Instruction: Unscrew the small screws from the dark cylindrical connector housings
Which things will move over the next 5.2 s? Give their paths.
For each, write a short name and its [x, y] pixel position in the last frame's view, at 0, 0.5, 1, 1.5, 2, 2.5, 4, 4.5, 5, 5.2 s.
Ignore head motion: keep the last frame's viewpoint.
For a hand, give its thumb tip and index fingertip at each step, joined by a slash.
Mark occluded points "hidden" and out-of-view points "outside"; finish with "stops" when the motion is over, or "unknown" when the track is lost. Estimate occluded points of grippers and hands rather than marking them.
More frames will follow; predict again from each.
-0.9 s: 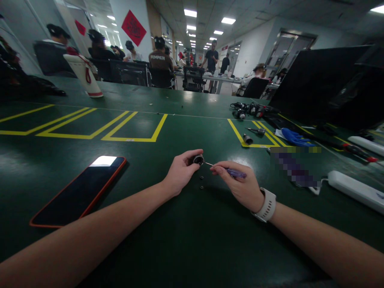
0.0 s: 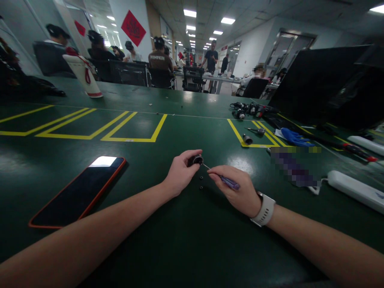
purple-handled screwdriver: [223, 179] [222, 181] [222, 181] [221, 182] [232, 175] [226, 181] [223, 175] [222, 178] stops
right hand: [213, 178]/[206, 175] [211, 179]/[204, 176] [211, 180]/[204, 177] [210, 181]/[205, 178] [216, 171]/[216, 184] [212, 177]/[216, 192] [213, 174]/[206, 171] [212, 176]/[205, 175] stops

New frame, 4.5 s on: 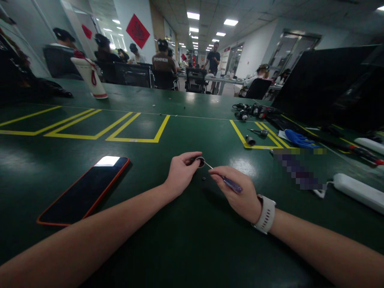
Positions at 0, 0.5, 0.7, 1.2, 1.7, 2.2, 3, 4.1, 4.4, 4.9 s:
purple-handled screwdriver: [225, 179] [224, 180] [224, 180] [222, 182] [232, 175] [235, 174] [228, 174] [224, 179] [224, 179] [221, 169]
dark cylindrical connector housing: [199, 162] [200, 162] [200, 163] [199, 162] [196, 158] [196, 159] [200, 160] [200, 163] [199, 164] [207, 169]
small dark screw: [203, 178] [203, 178] [203, 178] [203, 178] [203, 178] [211, 188] [203, 162] hidden hidden hidden
left hand: [203, 161]/[203, 152] [202, 162]/[204, 153] [202, 162]/[203, 152] [202, 161]/[203, 154] [199, 161]/[197, 149] [201, 163]/[199, 150] [202, 163]/[201, 153] [202, 163]/[204, 156] [202, 164]/[204, 157] [212, 172]/[210, 157]
right hand: [215, 177]/[208, 176] [214, 179]/[208, 176] [214, 179]/[207, 177] [212, 181]/[206, 177] [218, 169]/[217, 180] [220, 168]/[222, 183] [217, 174]/[215, 172] [215, 178]/[211, 176] stops

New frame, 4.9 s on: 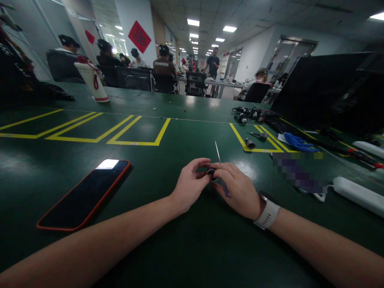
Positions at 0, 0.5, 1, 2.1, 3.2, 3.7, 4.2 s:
purple-handled screwdriver: [222, 172] [258, 148] hidden [231, 162] [225, 173] [233, 173] [236, 175]
dark cylindrical connector housing: [210, 174] [244, 145] [261, 132] [242, 125] stops
dark cylindrical connector housing: [250, 144] [250, 144] [250, 144] [222, 166] [216, 175] [202, 163] [203, 161]
left hand: [213, 175]/[211, 161] [215, 173]/[212, 158] [215, 172]/[213, 159] [216, 181]/[218, 166] [207, 183]/[217, 187] [203, 172]/[201, 168] [204, 164]/[201, 152]
right hand: [216, 183]/[211, 179] [239, 151]/[242, 140] [260, 130]/[263, 128] [221, 173]/[225, 165] [219, 185]/[217, 179] [224, 172]/[217, 168] [225, 168]/[222, 181]

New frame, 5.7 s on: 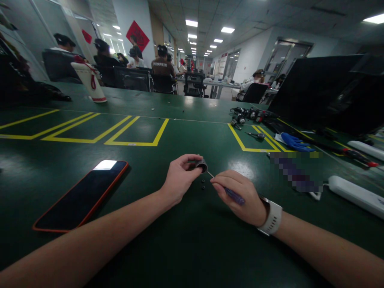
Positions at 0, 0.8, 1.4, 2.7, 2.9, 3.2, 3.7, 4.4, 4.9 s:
purple-handled screwdriver: [227, 190] [227, 191] [237, 188] [229, 183] [226, 187] [224, 190] [224, 190] [222, 193] [226, 184]
small dark screw: [203, 187] [203, 187] [203, 187] [203, 166] hidden hidden hidden hidden hidden
right hand: [216, 189]/[209, 185] [215, 189]/[209, 187] [221, 181]/[217, 188] [219, 182]/[213, 182] [216, 185]/[209, 183] [214, 188]/[208, 185] [214, 187]/[209, 185] [212, 189]/[208, 187] [216, 184]/[208, 182]

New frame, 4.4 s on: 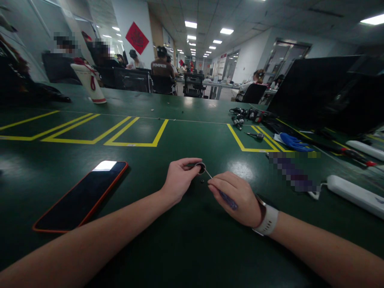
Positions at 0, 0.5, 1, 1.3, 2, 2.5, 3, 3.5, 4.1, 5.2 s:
purple-handled screwdriver: [221, 193] [226, 184] [221, 191] [232, 177] [233, 176] [227, 177] [220, 182] [218, 186] [219, 186] [219, 189]
dark cylindrical connector housing: [200, 168] [200, 168] [198, 168] [193, 162] [196, 164] [198, 164] stops
small dark screw: [202, 182] [202, 182] [202, 182] [202, 182] [208, 189] hidden hidden hidden hidden hidden
left hand: [204, 167]/[203, 159] [204, 167]/[203, 160] [202, 166]/[203, 160] [197, 165]/[197, 155] [198, 166]/[196, 155] [201, 168]/[199, 158] [201, 167]/[201, 159] stops
right hand: [211, 189]/[207, 186] [215, 183]/[207, 182] [212, 188]/[205, 186] [219, 174]/[215, 183] [219, 169]/[220, 185] [217, 177]/[216, 175] [214, 182]/[212, 182] [212, 187]/[210, 187] [214, 187]/[211, 186] [215, 192]/[210, 190]

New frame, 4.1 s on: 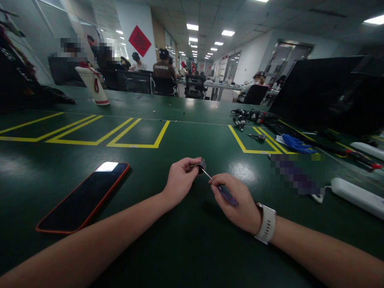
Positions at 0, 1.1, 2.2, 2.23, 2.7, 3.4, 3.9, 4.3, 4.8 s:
purple-handled screwdriver: [221, 189] [221, 191] [219, 172] [220, 171] [241, 146] [260, 129] [242, 121] [236, 128] [225, 139]
dark cylindrical connector housing: [200, 166] [200, 168] [206, 180] [207, 179] [234, 149] [245, 134] stops
dark cylindrical connector housing: hidden hidden hidden hidden hidden hidden [234, 124] [234, 124] [228, 130]
left hand: [201, 167]/[204, 162] [201, 169]/[203, 163] [212, 184]/[212, 169] [212, 184]/[212, 169] [204, 166]/[204, 158] [194, 145]/[195, 139] [191, 143]/[188, 144] stops
right hand: [215, 190]/[212, 189] [216, 194]/[212, 193] [215, 184]/[208, 178] [216, 183]/[209, 177] [235, 153]/[234, 147] [249, 137]/[250, 131] [232, 127]/[236, 124] [231, 130]/[235, 127] [228, 136]/[227, 134]

